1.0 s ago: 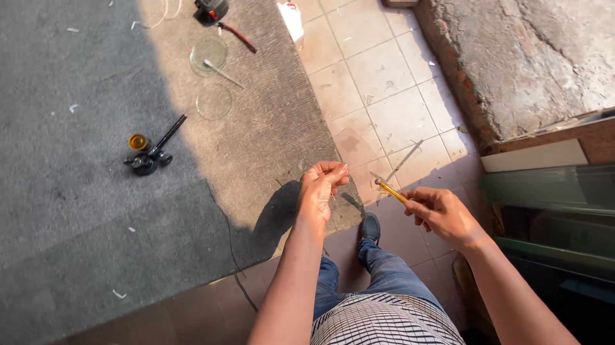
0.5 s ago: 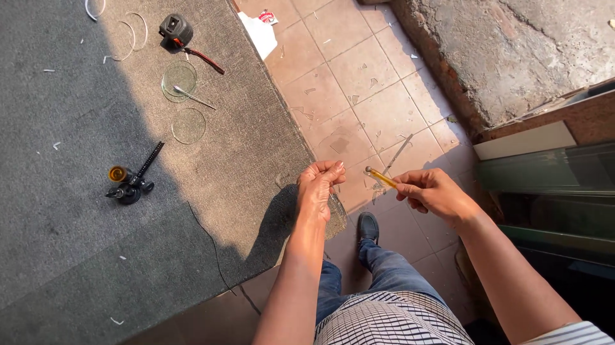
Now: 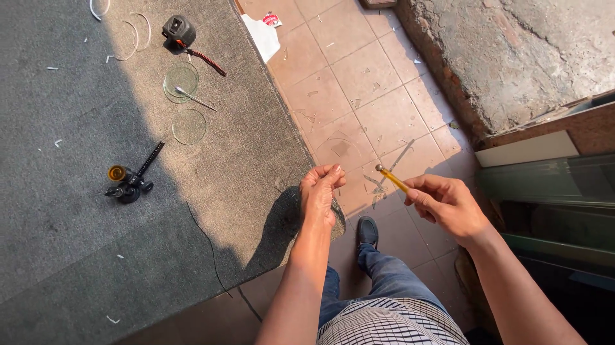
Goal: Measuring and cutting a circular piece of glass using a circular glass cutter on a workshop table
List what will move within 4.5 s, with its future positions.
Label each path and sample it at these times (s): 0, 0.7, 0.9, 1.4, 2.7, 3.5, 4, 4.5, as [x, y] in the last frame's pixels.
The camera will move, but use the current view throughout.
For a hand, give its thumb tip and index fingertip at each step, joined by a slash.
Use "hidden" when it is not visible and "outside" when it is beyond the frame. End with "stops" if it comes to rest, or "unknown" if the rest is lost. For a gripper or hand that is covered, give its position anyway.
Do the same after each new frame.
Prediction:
yellow-handled glass cutter: [402, 186] [393, 185] [389, 186] [401, 177] [415, 174] [312, 220] [246, 152] [222, 156]
clear glass disc: [343, 159] [355, 191] [353, 204] [339, 165] [352, 149] [192, 128] [174, 134] [174, 134]
left hand: [341, 166]/[335, 168] [346, 176]/[344, 170] [322, 189]/[335, 182] [335, 164]/[332, 166] [349, 151]/[340, 155] [193, 145]/[190, 140] [135, 229]/[126, 222] [105, 278]/[78, 285]
right hand: [407, 189]/[402, 190] [373, 180]/[371, 182] [361, 190]/[368, 198] [404, 179]/[409, 189] [418, 180]/[419, 185] [310, 230]/[311, 225] [246, 171]/[240, 160] [155, 169]/[145, 161]

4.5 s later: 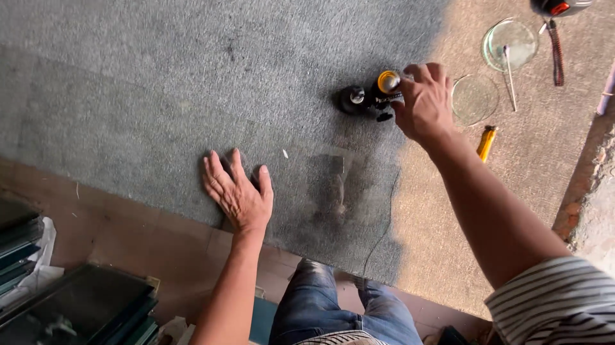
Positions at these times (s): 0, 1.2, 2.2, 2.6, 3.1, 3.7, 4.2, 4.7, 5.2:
black circular glass cutter with amber knob: [384, 96] [390, 305] [391, 207] [392, 202] [364, 224] [380, 210] [393, 204] [396, 198] [378, 170]
left hand: [264, 167]/[235, 151] [366, 306]/[375, 267] [370, 209]/[370, 177] [365, 192]/[373, 170] [344, 187]/[346, 185] [378, 187]/[365, 169] [375, 203]/[370, 165] [371, 196]/[370, 168] [369, 200]/[366, 169]
right hand: [400, 104]/[399, 86] [391, 321]/[393, 313] [440, 219]/[438, 221] [443, 216]/[444, 216] [413, 256]/[416, 247] [430, 235]/[426, 237] [442, 218]/[437, 219] [444, 215]/[442, 215] [408, 117]/[410, 112]

